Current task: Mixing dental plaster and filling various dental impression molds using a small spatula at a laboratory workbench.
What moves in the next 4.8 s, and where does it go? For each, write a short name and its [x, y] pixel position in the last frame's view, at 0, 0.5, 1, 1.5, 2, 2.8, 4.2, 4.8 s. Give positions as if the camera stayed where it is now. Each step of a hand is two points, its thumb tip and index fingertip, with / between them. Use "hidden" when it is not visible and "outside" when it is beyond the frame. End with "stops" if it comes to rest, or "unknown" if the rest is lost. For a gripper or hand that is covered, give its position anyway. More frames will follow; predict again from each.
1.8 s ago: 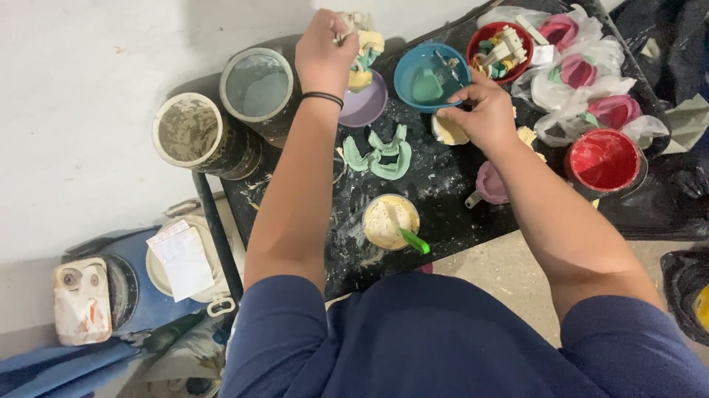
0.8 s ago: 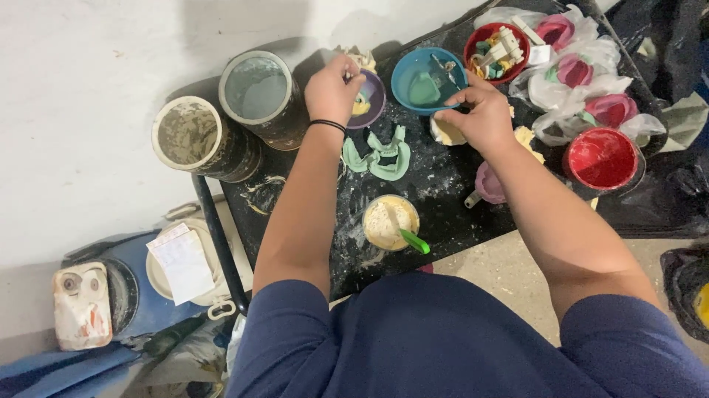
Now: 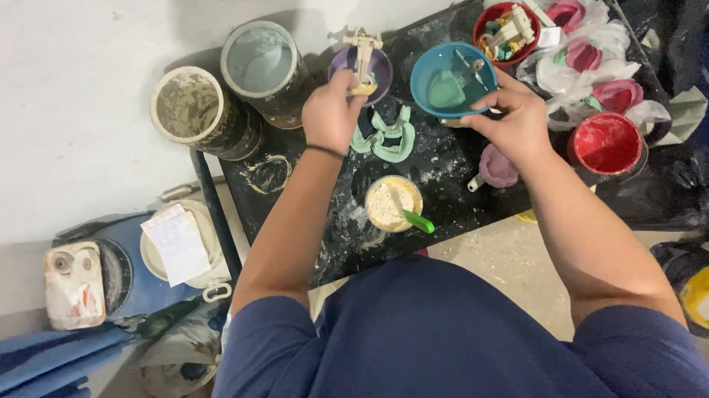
teal water bowl: [453, 80] [446, 168] [443, 188] [445, 191] [446, 187] [443, 182] [431, 75] [431, 75]
dental cast on white articulator: [362, 63] [361, 79] stops
left hand: [360, 95]/[352, 90] [363, 213]/[361, 195] [357, 213]/[359, 194] [358, 231]/[360, 211] [357, 231]/[357, 211] [354, 232]/[354, 212] [376, 242]/[350, 195] [398, 239]/[378, 174]
right hand: [463, 118]/[475, 109] [459, 201]/[471, 187] [457, 223]/[469, 211] [457, 227]/[470, 216] [461, 222]/[472, 213] [460, 216]/[471, 207] [399, 252]/[397, 210] [402, 223]/[402, 210]

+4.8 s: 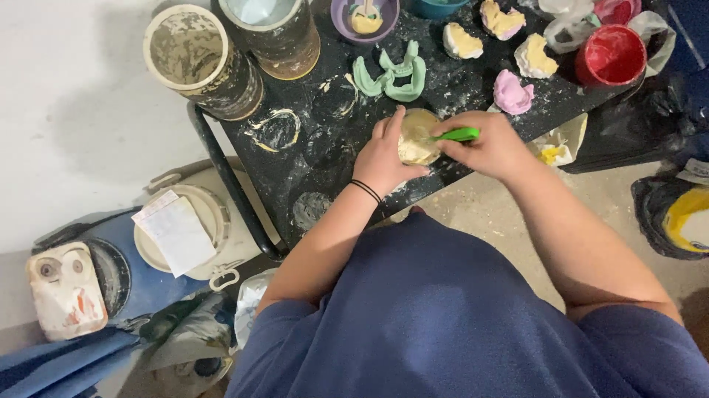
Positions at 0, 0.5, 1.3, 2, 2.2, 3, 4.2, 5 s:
teal water bowl: [440, 6] [440, 6] hidden hidden hidden hidden outside [480, 84]
green spatula: [454, 135] [442, 134] [440, 121] [438, 124] [452, 116] [456, 121] [447, 152] [447, 152]
left hand: [429, 170]/[401, 106] [427, 169]/[400, 109] [426, 165]/[402, 108] [428, 162]/[401, 111] [426, 168]/[399, 107] [425, 167]/[400, 109] [407, 175]/[371, 140] [399, 196]/[383, 160]
right hand: [437, 146]/[435, 134] [426, 146]/[421, 138] [425, 135]/[421, 127] [420, 138]/[425, 133] [431, 128]/[427, 125] [435, 134]/[434, 126] [435, 12]/[450, 11] [488, 123]/[504, 110]

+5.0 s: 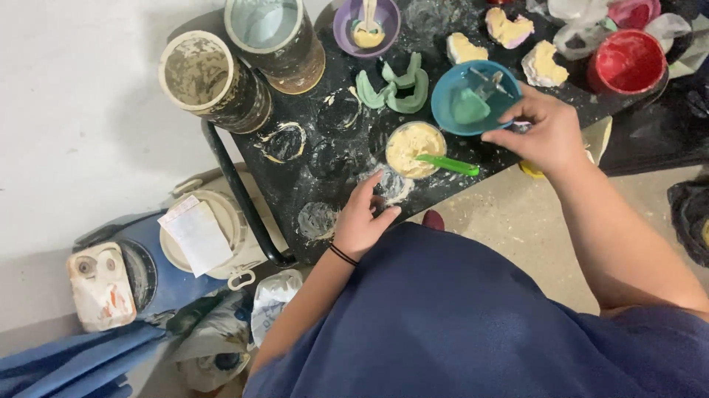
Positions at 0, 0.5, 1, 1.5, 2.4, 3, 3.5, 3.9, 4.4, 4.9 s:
teal water bowl: [476, 98] [474, 123] [476, 122] [478, 120] outside [439, 21] stops
green spatula: [445, 164] [445, 164] [445, 164] [445, 164] [445, 164] [445, 164] [453, 153] [448, 151] [448, 174] [456, 137]
left hand: [397, 209]/[382, 173] [400, 211]/[388, 175] [397, 213]/[386, 177] [396, 214]/[385, 179] [365, 220]/[346, 192] [419, 190]/[391, 131] [428, 187]/[403, 123] [429, 185]/[404, 123] [430, 184]/[404, 123] [434, 182]/[405, 124]
right hand: [486, 137]/[503, 124] [485, 159]/[505, 147] [487, 159]/[509, 148] [490, 158]/[510, 144] [434, 16]/[450, 25] [473, 166]/[451, 134] [439, 152]/[437, 144] [432, 157]/[432, 146] [432, 185]/[422, 178] [441, 152]/[437, 143]

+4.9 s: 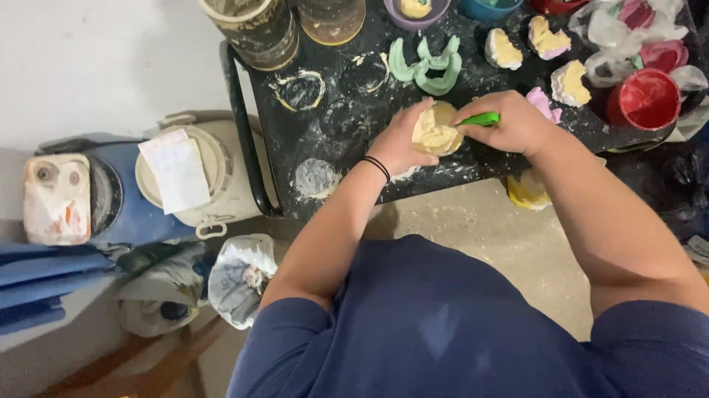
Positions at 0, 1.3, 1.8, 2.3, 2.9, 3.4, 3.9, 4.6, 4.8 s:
green spatula: [475, 121] [467, 114] [465, 120] [460, 162] [490, 172] [465, 153] [515, 158] [478, 106] [478, 101]
left hand: [441, 161]/[429, 98] [434, 157]/[431, 104] [439, 152]/[432, 105] [443, 152]/[437, 89] [444, 154]/[435, 96] [450, 155]/[444, 91] [453, 160]/[443, 91] [420, 160]/[402, 117] [425, 149]/[405, 111]
right hand: [458, 133]/[455, 122] [451, 126]/[443, 116] [445, 131]/[442, 121] [448, 167]/[443, 148] [488, 187]/[480, 172] [476, 152]/[473, 147] [547, 153]/[530, 151] [483, 127]/[472, 124] [477, 119]/[465, 123]

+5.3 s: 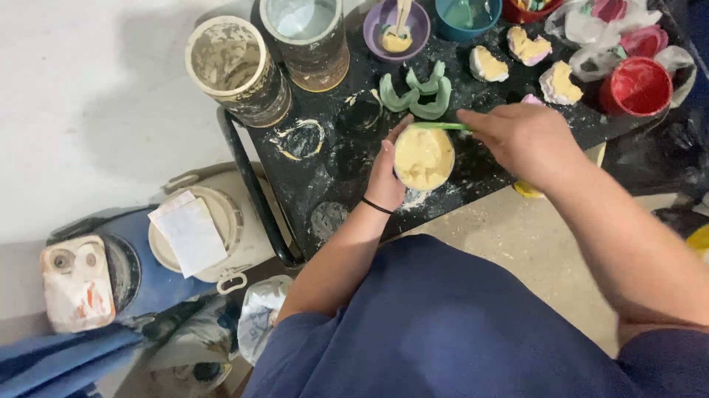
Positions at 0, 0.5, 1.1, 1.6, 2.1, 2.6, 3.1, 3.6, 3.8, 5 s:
clear plaster mixing cup: [423, 156] [440, 155] [438, 146] [451, 157] [454, 159] [459, 162] [460, 162] [457, 159] [451, 153] [444, 153]
green spatula: [445, 126] [437, 126] [454, 148] [465, 147] [467, 146] [474, 151] [478, 153] [478, 155] [473, 158] [521, 169]
left hand: [384, 140]/[411, 116] [415, 135]/[428, 129] [414, 127]/[414, 113] [418, 139]/[435, 133] [423, 137]/[443, 135] [430, 142]/[450, 139] [428, 143]/[449, 138] [427, 140]/[445, 138] [419, 138]/[435, 135] [412, 134]/[425, 128]
right hand: [476, 135]/[466, 123] [494, 112]/[472, 110] [489, 148]/[493, 154] [500, 144]/[499, 150] [496, 143]/[500, 150] [499, 146]/[506, 157] [507, 147]/[510, 157] [510, 152]/[512, 162] [500, 153]/[502, 161] [545, 174]/[544, 187]

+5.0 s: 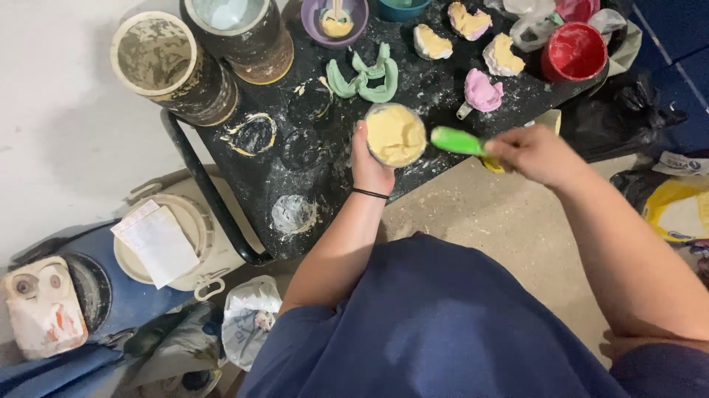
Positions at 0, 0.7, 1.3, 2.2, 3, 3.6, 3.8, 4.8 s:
clear plaster mixing cup: [394, 135] [438, 149] [420, 132] [413, 130] [415, 135] [412, 137] stops
green spatula: [465, 144] [416, 129] [449, 115] [420, 135] [419, 137] [418, 144] [428, 131] hidden
left hand: [359, 119]/[374, 112] [406, 133]/[422, 123] [397, 121]/[402, 104] [384, 118]/[399, 112] [383, 119]/[401, 114] [380, 122]/[397, 117] stops
right hand: [487, 146]/[489, 158] [444, 100]/[440, 106] [490, 134]/[485, 122] [449, 128]/[451, 143] [450, 130]/[450, 148] [447, 138]/[450, 150] [455, 130]/[457, 140] [452, 135]/[453, 151]

